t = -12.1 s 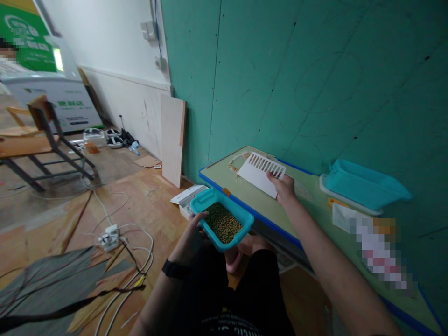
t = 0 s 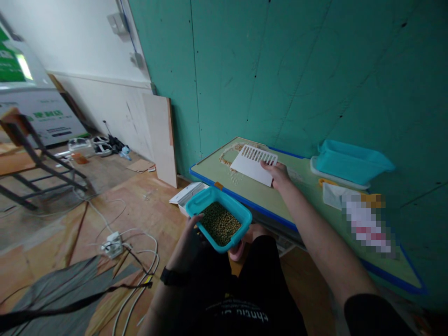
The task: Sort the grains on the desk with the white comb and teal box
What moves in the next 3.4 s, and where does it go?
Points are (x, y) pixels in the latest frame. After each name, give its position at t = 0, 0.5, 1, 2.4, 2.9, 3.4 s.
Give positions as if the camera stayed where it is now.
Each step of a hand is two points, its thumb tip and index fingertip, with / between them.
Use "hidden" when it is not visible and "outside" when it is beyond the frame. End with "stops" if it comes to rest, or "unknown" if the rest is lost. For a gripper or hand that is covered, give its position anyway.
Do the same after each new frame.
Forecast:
white slotted comb: (254, 164) (248, 164) (244, 166) (238, 173) (239, 177) (241, 166)
teal box of green beans: hidden (216, 219) (212, 214) hidden hidden (207, 209)
right hand: (257, 160)/(263, 161) (251, 160)/(257, 161) (248, 163)/(254, 164) (242, 170)/(246, 168) (241, 175)/(246, 174) (242, 165)/(245, 167)

